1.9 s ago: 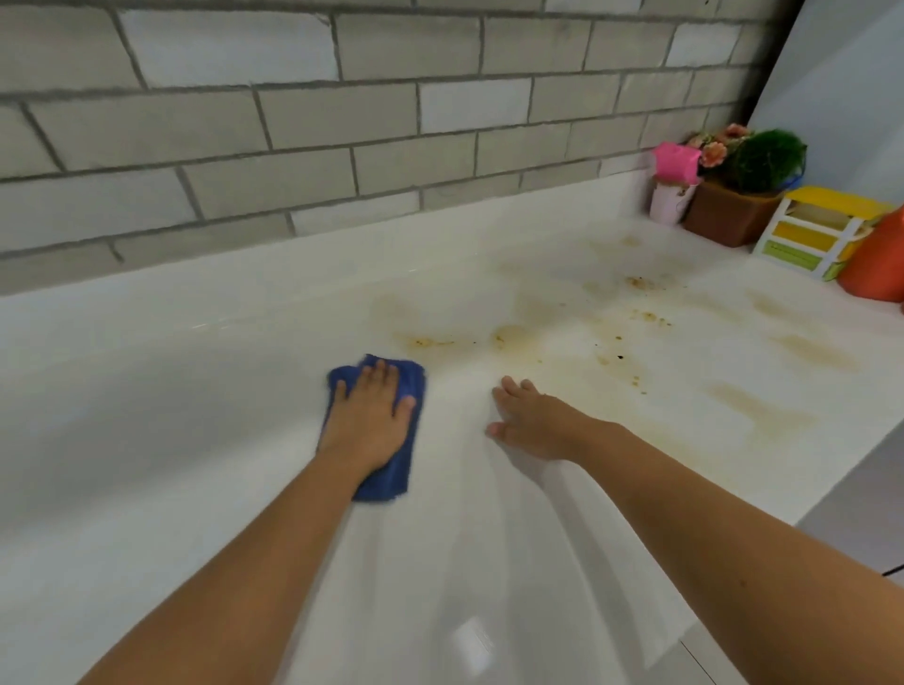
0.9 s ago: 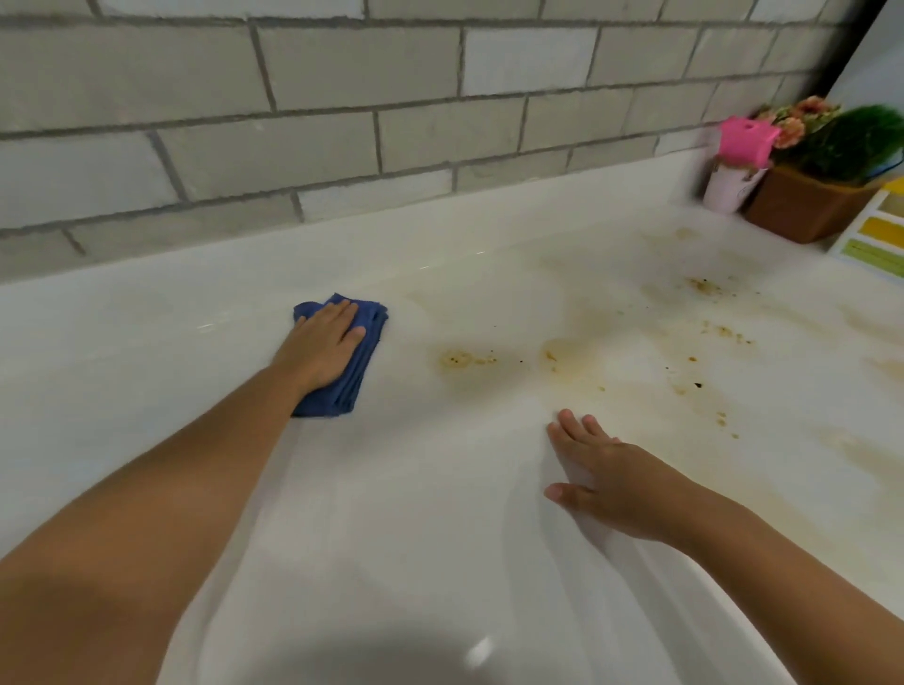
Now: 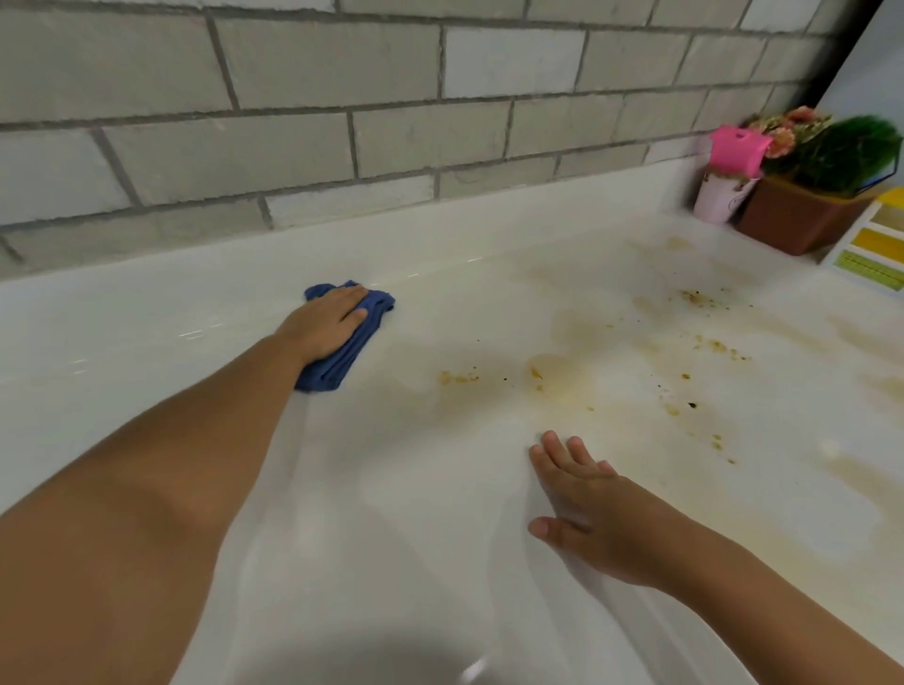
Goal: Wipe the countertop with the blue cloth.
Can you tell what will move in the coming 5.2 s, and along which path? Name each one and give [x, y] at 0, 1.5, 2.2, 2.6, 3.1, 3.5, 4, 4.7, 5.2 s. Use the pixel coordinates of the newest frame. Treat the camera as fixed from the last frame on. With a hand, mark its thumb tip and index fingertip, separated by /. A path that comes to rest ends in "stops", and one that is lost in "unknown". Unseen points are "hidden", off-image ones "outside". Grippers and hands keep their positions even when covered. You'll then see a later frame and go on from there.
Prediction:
blue cloth: [343, 333] [390, 377] [504, 490] [566, 547] outside outside outside [379, 400] [365, 333]
left hand: [361, 306]/[362, 285] [413, 350]/[412, 319] [541, 463]/[533, 413] [611, 518]/[592, 457] outside/[813, 581] outside [684, 657]/[642, 562] [399, 355]/[393, 348] [399, 307]/[384, 289]
right hand: [527, 512]/[532, 431] [530, 513]/[534, 432] [855, 567]/[888, 515] [898, 605]/outside outside outside outside/[902, 562] [685, 479]/[681, 417] [790, 486]/[773, 414]

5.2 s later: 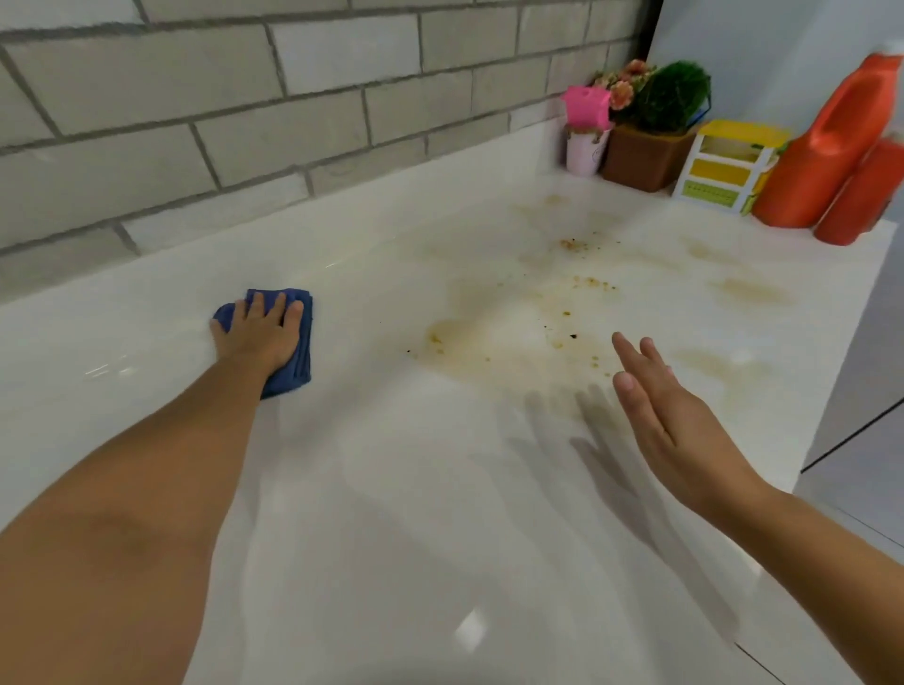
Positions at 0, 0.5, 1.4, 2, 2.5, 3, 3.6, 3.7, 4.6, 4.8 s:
blue cloth: [268, 340] [470, 460] [383, 380] [639, 502] [694, 571] [649, 622] outside [701, 638] [722, 402] [745, 487]
left hand: [296, 307]/[279, 294] [502, 425]/[498, 386] [412, 339]/[382, 321] [621, 417]/[605, 383] [466, 411]/[447, 387] [425, 407]/[422, 373] [440, 525]/[436, 490] [500, 535]/[488, 498] [637, 489]/[586, 472] [635, 488]/[581, 466]
right hand: [617, 376]/[608, 324] [575, 355]/[572, 310] [781, 398]/[817, 401] [745, 398]/[801, 366] [643, 567]/[589, 474] [582, 621]/[542, 517] outside/[467, 650] [666, 653]/[582, 546] [681, 376]/[672, 340] [692, 461]/[653, 418]

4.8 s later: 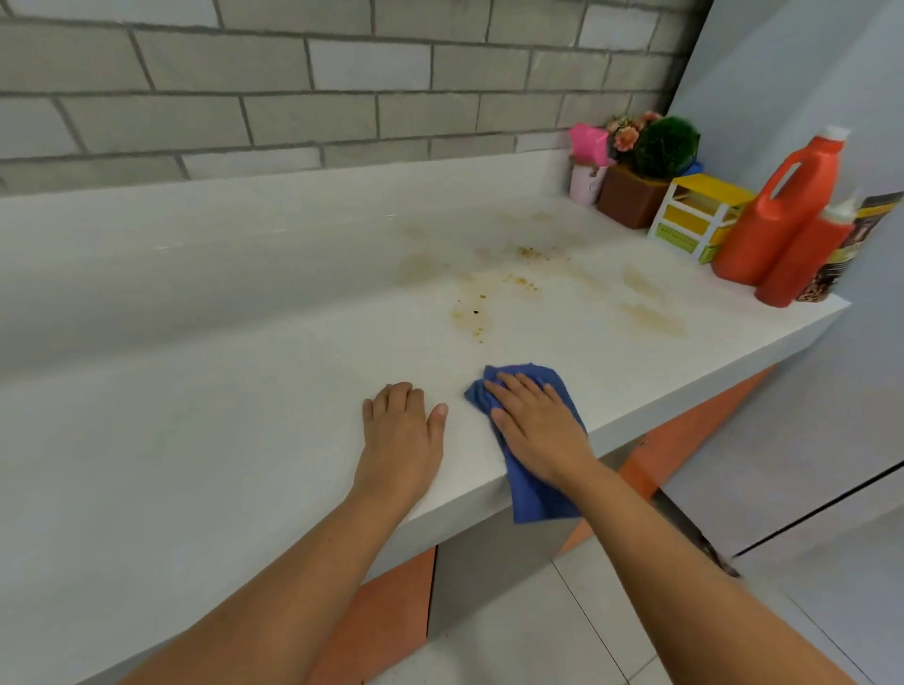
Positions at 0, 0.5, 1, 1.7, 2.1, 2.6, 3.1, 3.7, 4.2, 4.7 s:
blue cloth: [534, 438] [511, 410] [588, 397] [572, 409] [634, 376] [679, 370] [703, 364] [621, 358] [649, 298] [626, 388]
left hand: [433, 401]/[416, 387] [438, 394]/[420, 397] [490, 374]/[447, 348] [490, 374]/[449, 348] [495, 375]/[453, 349] [503, 372]/[463, 339] [580, 344]/[538, 324] stops
right hand: [494, 403]/[489, 372] [471, 383]/[472, 351] [555, 368]/[551, 338] [542, 385]/[527, 352] [599, 351]/[597, 325] [659, 341]/[664, 320] [683, 342]/[676, 315] [599, 340]/[580, 311] [641, 279]/[641, 268] [602, 372]/[568, 350]

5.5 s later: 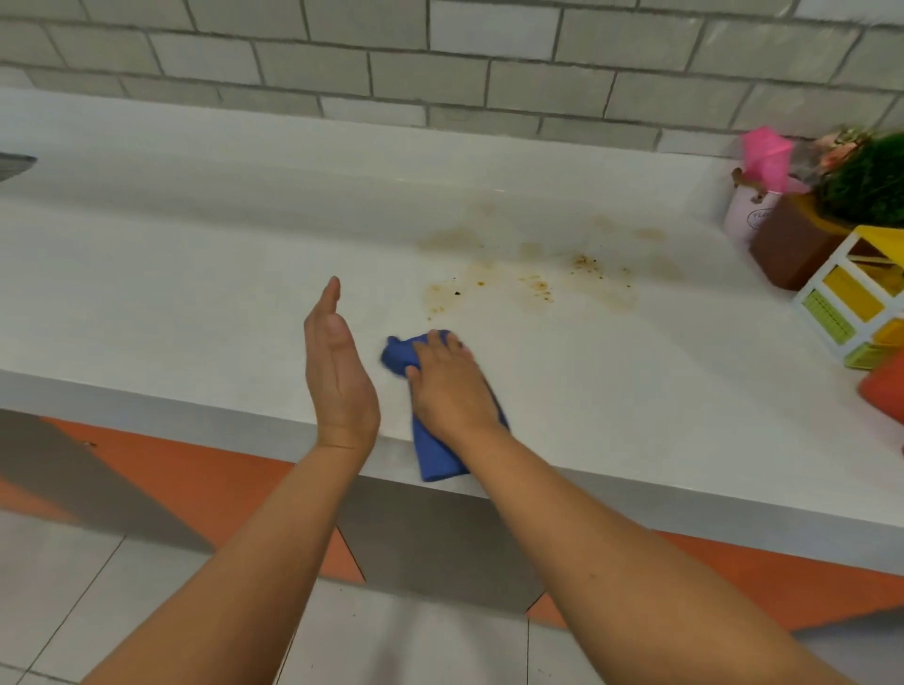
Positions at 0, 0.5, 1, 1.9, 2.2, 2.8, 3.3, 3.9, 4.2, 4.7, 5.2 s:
blue cloth: [444, 404] [574, 363] [427, 403] [673, 335] [678, 381] [726, 330] [614, 364] [593, 357] [712, 313] [668, 289] [619, 285]
left hand: [325, 317]/[328, 283] [257, 309]/[261, 274] [210, 320]/[215, 285] [408, 298]/[406, 266] [517, 304]/[509, 279] [540, 307]/[528, 283] [532, 295]/[521, 277] [534, 297]/[522, 279] [536, 287]/[524, 273] [556, 228]/[544, 216] [568, 210]/[558, 206]
right hand: [414, 362]/[420, 337] [576, 302]/[560, 295] [368, 380]/[410, 335] [639, 309]/[697, 272] [679, 340]/[703, 303] [679, 338]/[720, 335] [599, 365]/[607, 335] [582, 356]/[587, 332] [708, 306]/[724, 296] [664, 286]/[667, 278] [622, 283]/[620, 265]

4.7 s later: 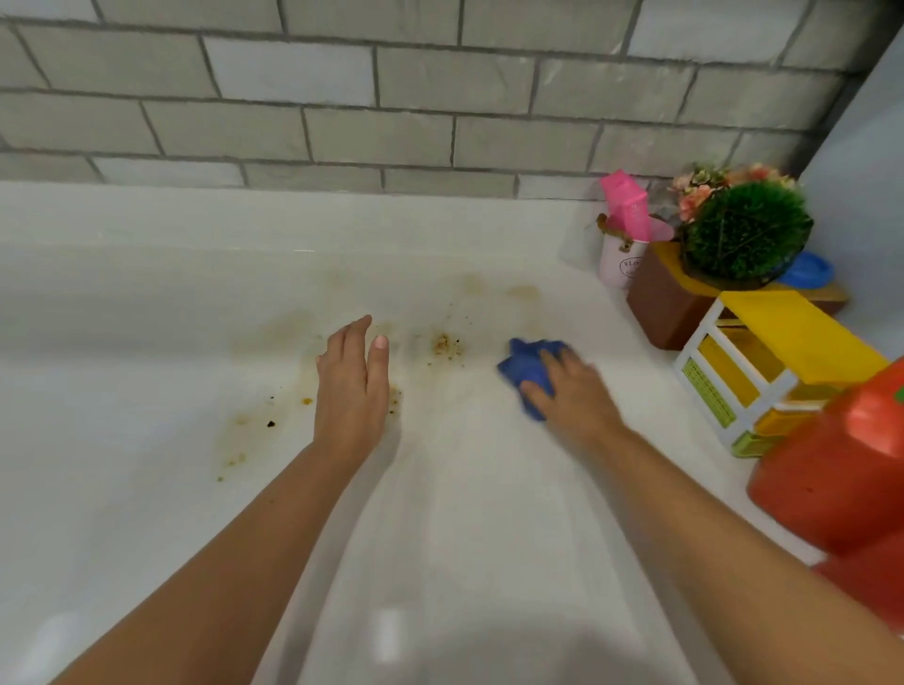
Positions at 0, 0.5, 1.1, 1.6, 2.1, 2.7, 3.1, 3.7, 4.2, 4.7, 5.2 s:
blue cloth: [537, 374] [482, 376] [516, 340] [440, 348] [420, 358] [417, 331] [459, 283] [413, 272] [308, 289] [327, 287] [391, 297]
left hand: [375, 336]/[367, 313] [398, 302]/[393, 290] [390, 274]/[379, 319] [383, 273]/[388, 302] [380, 271]/[389, 304] [370, 262]/[382, 292] [199, 269]/[223, 294] [215, 299]/[212, 297] stops
right hand: [526, 382]/[539, 353] [479, 380]/[484, 345] [515, 338]/[521, 314] [438, 358]/[439, 322] [412, 363]/[416, 332] [416, 334]/[418, 303] [427, 283]/[451, 279] [388, 273]/[399, 276] [297, 295]/[297, 282] [314, 295]/[318, 280] [378, 304]/[385, 290]

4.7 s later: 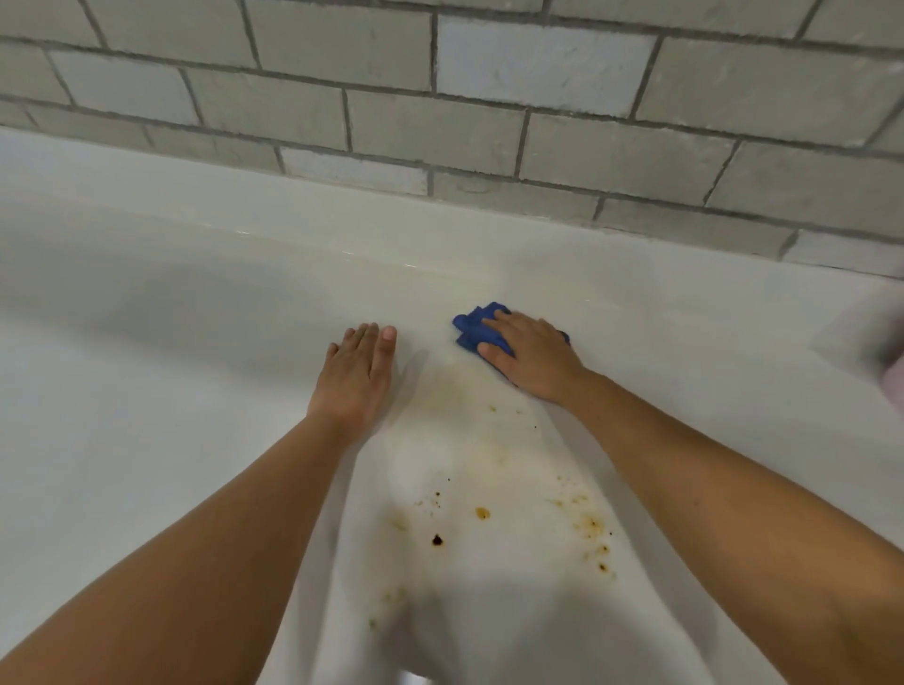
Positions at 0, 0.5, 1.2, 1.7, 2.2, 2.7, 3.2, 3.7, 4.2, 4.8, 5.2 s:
blue cloth: [499, 333] [584, 367] [662, 431] [630, 411] [605, 405] [603, 456] [566, 619] outside outside outside [594, 532]
left hand: [385, 336]/[376, 325] [388, 337]/[376, 326] [383, 343]/[374, 329] [391, 335]/[377, 329] [369, 329]/[375, 330] [252, 485]/[308, 436] [228, 544]/[262, 486] [238, 553]/[282, 525] [243, 563]/[281, 523] [243, 546]/[274, 495] [251, 559]/[272, 500]
right hand: [485, 343]/[487, 320] [569, 375]/[571, 352] [645, 455]/[635, 409] [613, 420]/[611, 389] [589, 406]/[585, 381] [587, 449]/[583, 423] [553, 636]/[546, 558] outside outside outside [578, 525]/[588, 484]

